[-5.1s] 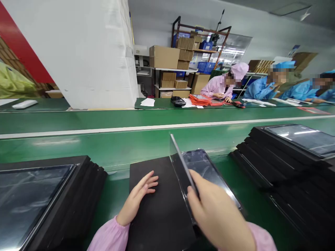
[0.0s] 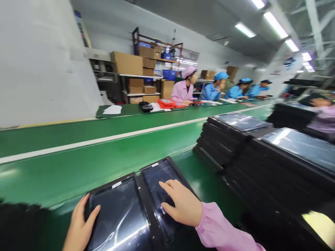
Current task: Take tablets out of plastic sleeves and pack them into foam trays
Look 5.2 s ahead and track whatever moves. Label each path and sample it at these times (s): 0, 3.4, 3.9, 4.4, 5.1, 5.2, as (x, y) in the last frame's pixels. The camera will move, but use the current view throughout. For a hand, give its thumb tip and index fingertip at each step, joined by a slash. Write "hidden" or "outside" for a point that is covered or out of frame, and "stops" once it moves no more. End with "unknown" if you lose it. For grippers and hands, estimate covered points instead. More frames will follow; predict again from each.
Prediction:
black tablet: (167, 192) (167, 184) stops
clear plastic film with label: (118, 220) (134, 180) (134, 180) (134, 180) (134, 180) (117, 222)
clear plastic film with label: (167, 192) (167, 184) stops
right hand: (164, 204)/(159, 185) (294, 174)/(306, 164) (301, 173)/(310, 162) (197, 168)/(191, 163) (128, 175)/(127, 175) (128, 176)/(127, 177)

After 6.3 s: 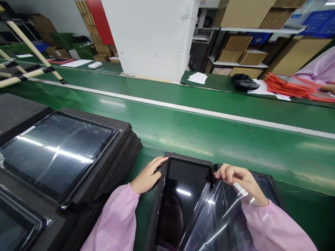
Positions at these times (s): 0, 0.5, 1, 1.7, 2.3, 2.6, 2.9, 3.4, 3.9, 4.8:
clear plastic film with label: (215, 220) (218, 222) (185, 209) (188, 218) (176, 218) (171, 210) (146, 172) (146, 169) (175, 205) (175, 205)
left hand: (157, 174)/(168, 159) (157, 174)/(167, 159) (156, 182)/(167, 160) (166, 177)/(167, 161) (166, 178)/(167, 160) (166, 179)/(167, 160) (166, 178)/(166, 160) (165, 178)/(167, 160) (167, 178)/(166, 159) outside
right hand: (223, 177)/(231, 185) (227, 179)/(233, 185) (212, 201)/(205, 205) (210, 176)/(205, 163) (191, 164)/(189, 163) (195, 162)/(194, 160) (196, 164)/(195, 157) (197, 165)/(196, 157) (276, 163)/(267, 151) (258, 185)/(253, 179)

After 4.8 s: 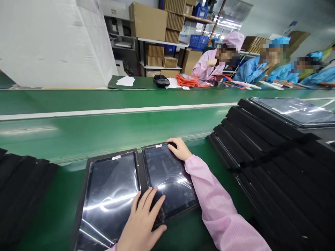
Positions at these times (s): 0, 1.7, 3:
clear plastic film with label: (169, 178) (162, 178) (191, 190)
left hand: (158, 218)/(165, 196) (155, 215)/(161, 217) (160, 220)/(150, 183)
right hand: (169, 146)/(166, 143) (176, 148)/(175, 157) (194, 158)/(199, 161)

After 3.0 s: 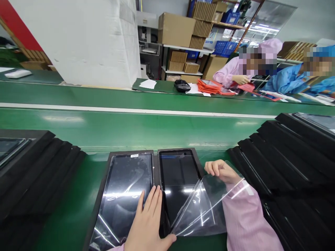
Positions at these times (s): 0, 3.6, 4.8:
black tablet: (182, 188) (184, 188) (131, 194)
clear plastic film with label: (207, 208) (184, 189) (133, 192)
left hand: (170, 232)/(164, 190) (160, 209)/(165, 189) (99, 207)/(107, 192)
right hand: (215, 173)/(219, 177) (194, 173)/(194, 161) (145, 175)/(149, 170)

